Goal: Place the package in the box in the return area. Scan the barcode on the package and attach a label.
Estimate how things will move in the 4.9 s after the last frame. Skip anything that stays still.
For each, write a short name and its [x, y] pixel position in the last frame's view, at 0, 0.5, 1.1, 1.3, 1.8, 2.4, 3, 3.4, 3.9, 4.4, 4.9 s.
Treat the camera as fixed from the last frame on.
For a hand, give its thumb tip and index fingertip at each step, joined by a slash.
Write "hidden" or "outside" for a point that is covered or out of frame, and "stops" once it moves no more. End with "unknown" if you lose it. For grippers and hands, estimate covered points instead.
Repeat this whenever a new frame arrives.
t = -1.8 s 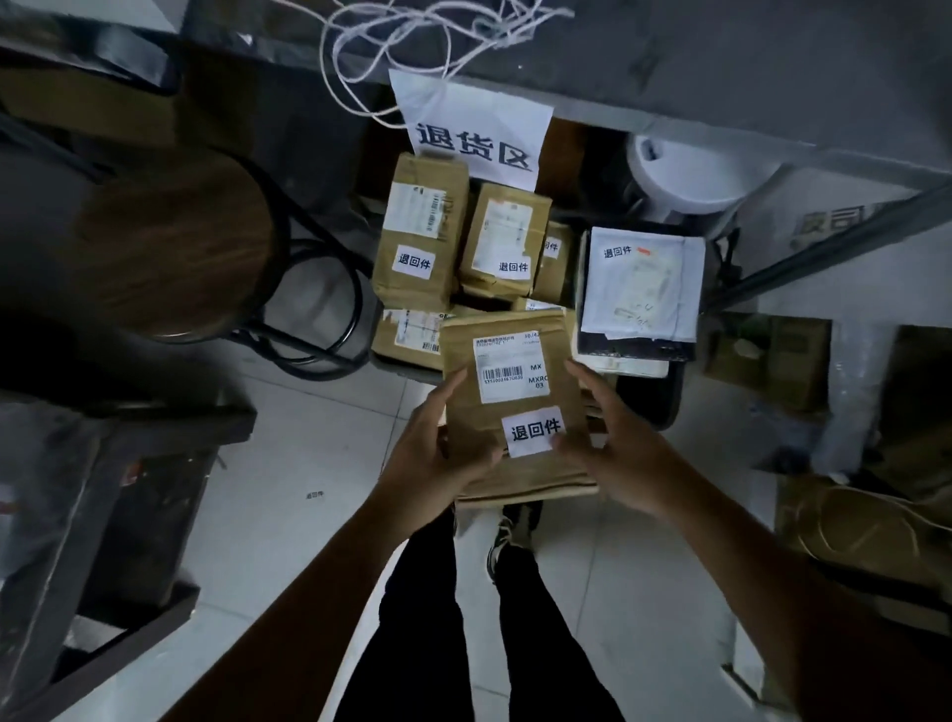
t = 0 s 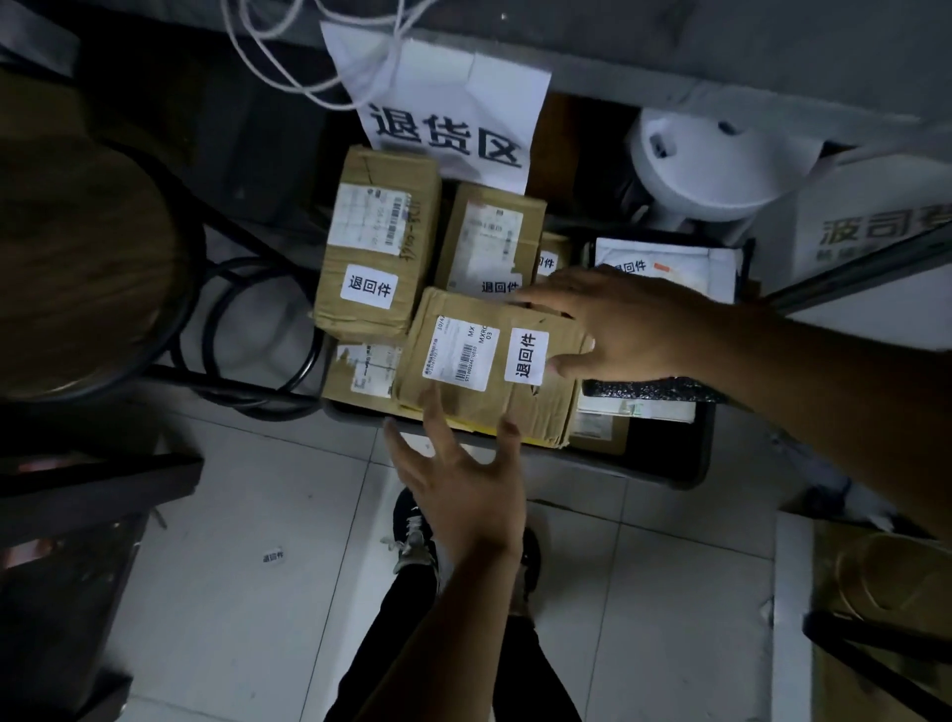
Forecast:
left hand: [518, 410]/[432, 380] outside/[678, 476] unknown
right hand: [546, 368]/[513, 287] outside unknown

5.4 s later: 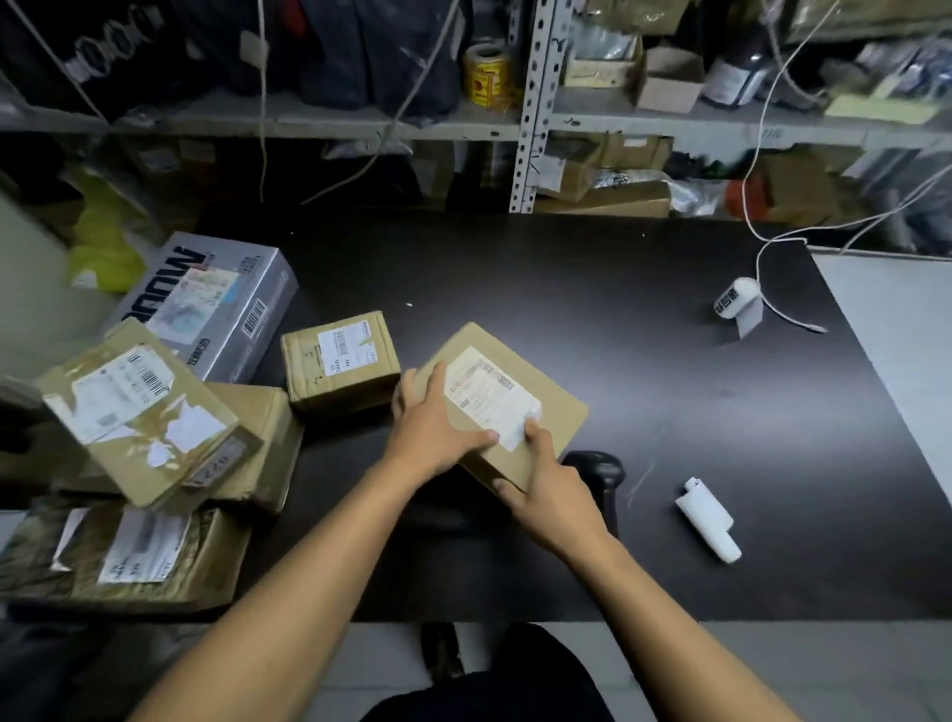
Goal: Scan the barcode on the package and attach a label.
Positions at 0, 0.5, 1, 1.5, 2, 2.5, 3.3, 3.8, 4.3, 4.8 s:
plain cardboard box with long cream label: [498, 406] [464, 453] [483, 457] [475, 459] [481, 463] [479, 474] [455, 473] stops
black handheld barcode scanner: [598, 484] [598, 484] [611, 482] [561, 444] [600, 434] [623, 500] [623, 482] stops
thin white roll of label backing: [708, 520] [708, 520] [708, 520] [708, 520] [708, 520] [708, 520] [704, 517] [703, 494] [745, 484] [780, 517]
left hand: [495, 434]/[436, 358] [483, 497]/[402, 419] [499, 503]/[418, 418] [493, 504]/[410, 418] [487, 505]/[403, 420] [485, 514]/[408, 430] [607, 503]/[600, 447] [721, 493]/[715, 477] [775, 483]/[760, 437] [789, 510]/[778, 427]
right hand: [496, 476]/[529, 415] [585, 504]/[594, 478] [605, 496]/[604, 501] [564, 484]/[572, 476] [586, 459]/[591, 445] [607, 512]/[628, 499] [706, 559]/[721, 549] [721, 504]/[725, 512] [787, 507]/[789, 499] [822, 497]/[842, 489]

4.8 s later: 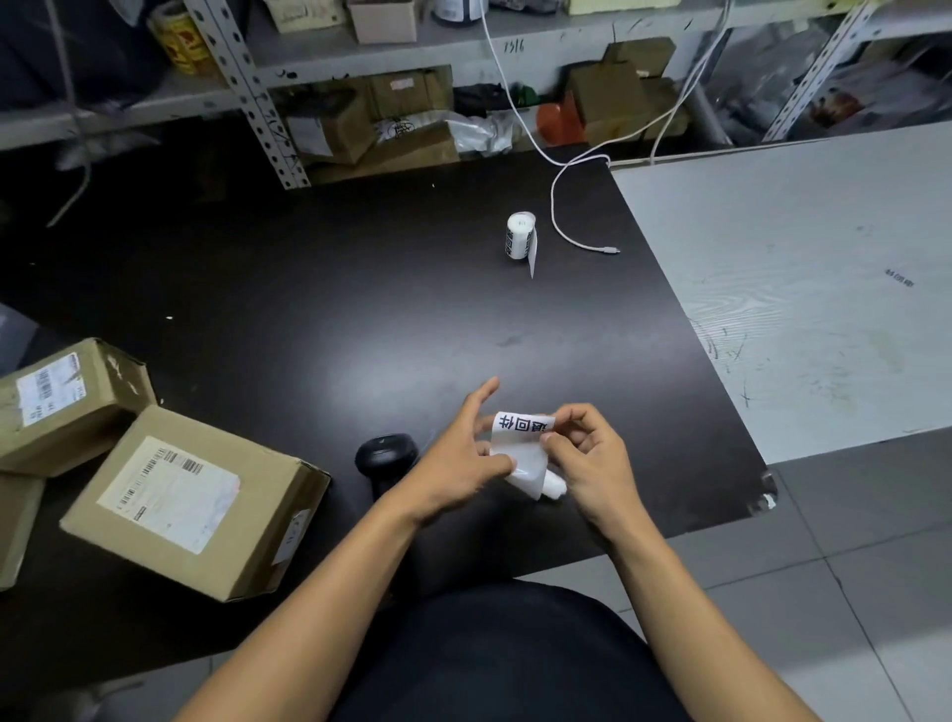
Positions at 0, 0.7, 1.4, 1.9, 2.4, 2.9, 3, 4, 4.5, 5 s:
thin white roll of label backing: [530, 464] [532, 450] [516, 466] [528, 443] [619, 395] [579, 428] [579, 428] [579, 428] [579, 428] hidden
white return sticker with black characters: [522, 424] [531, 403] [522, 427] [605, 395] [676, 350] [597, 343] [562, 355] [183, 478] [213, 516] [226, 535]
left hand: [510, 462]/[501, 375] [513, 401]/[499, 350] [521, 425]/[523, 339] [521, 403]/[517, 337] [609, 331]/[591, 290] [565, 321]/[576, 338] [537, 332]/[547, 327] [162, 487]/[104, 456] [193, 522]/[147, 507] [199, 543]/[141, 535]
right hand: [545, 440]/[550, 429] [537, 419]/[537, 394] [522, 428]/[525, 430] [619, 380]/[613, 389] [687, 345]/[669, 364] [621, 328]/[580, 354] [584, 333]/[550, 354] [207, 463]/[209, 450] [215, 495]/[213, 466] [211, 518]/[198, 485]

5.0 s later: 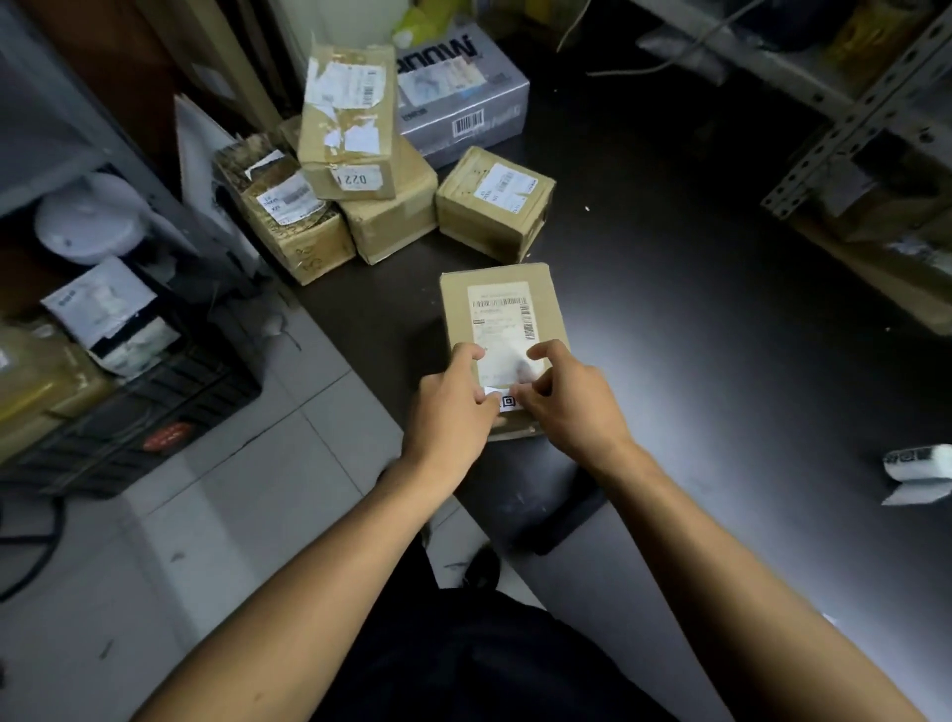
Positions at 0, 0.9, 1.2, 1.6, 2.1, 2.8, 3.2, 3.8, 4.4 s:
plain cardboard box with long cream label: [506, 342] [507, 351] [447, 336] [267, 360] [19, 416] [36, 330] [55, 302] [117, 294] [133, 301]
white return sticker with black characters: [509, 400] [504, 402] [437, 404] [218, 440] outside outside outside [66, 300] [90, 306]
left hand: [497, 388]/[480, 344] [490, 404]/[463, 327] [418, 404]/[388, 315] [205, 442]/[142, 355] outside outside outside [52, 300]/[21, 271] [83, 306]/[44, 274]
right hand: [513, 381]/[527, 351] [541, 374]/[556, 314] [495, 371]/[504, 300] [287, 397]/[271, 317] outside outside [7, 276]/outside [83, 279]/[73, 248] [108, 286]/[90, 257]

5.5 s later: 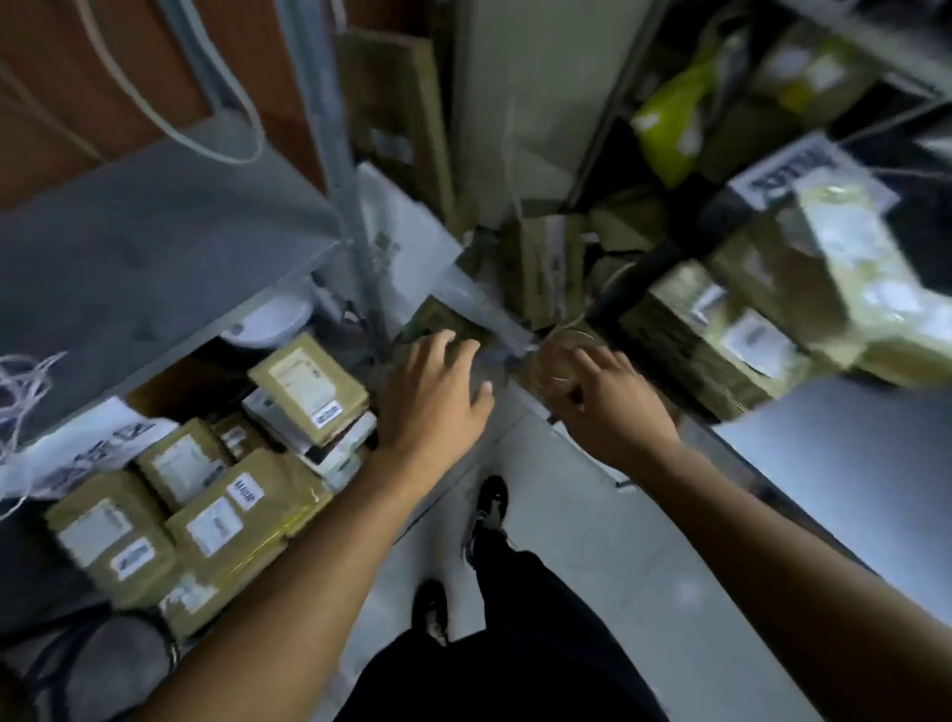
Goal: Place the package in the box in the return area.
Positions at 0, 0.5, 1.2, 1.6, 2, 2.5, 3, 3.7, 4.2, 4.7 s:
small cardboard box with white label: [915, 345] [915, 345] [915, 345] [915, 345] [919, 327] outside outside outside outside outside
left hand: [486, 383]/[470, 343] [831, 493]/[825, 435] outside outside outside outside outside outside outside outside
right hand: [548, 385]/[554, 350] [886, 548]/[911, 501] outside outside outside outside outside outside outside outside

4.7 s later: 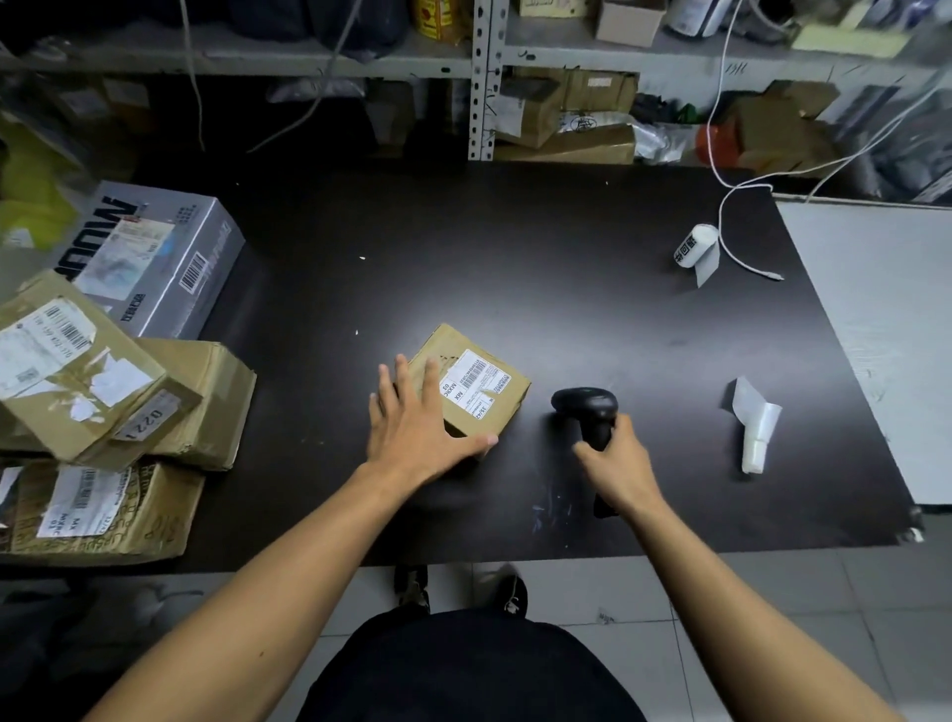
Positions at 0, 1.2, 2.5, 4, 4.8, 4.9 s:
thick roll of printed return labels: [695, 246] [695, 246] [684, 303] [728, 325] [725, 335] [725, 335]
white return sticker with black characters: hidden hidden hidden [727, 329] [777, 309] [777, 316]
left hand: [497, 436]/[427, 354] [660, 364]/[648, 323] [684, 300]/[694, 305] [703, 349]/[716, 349] [711, 330]/[691, 297] [732, 307]/[713, 293]
right hand: [581, 446]/[595, 427] [714, 362]/[724, 360] [700, 321]/[696, 294] [726, 339]/[730, 316] [783, 309]/[802, 290] [763, 312]/[786, 293]

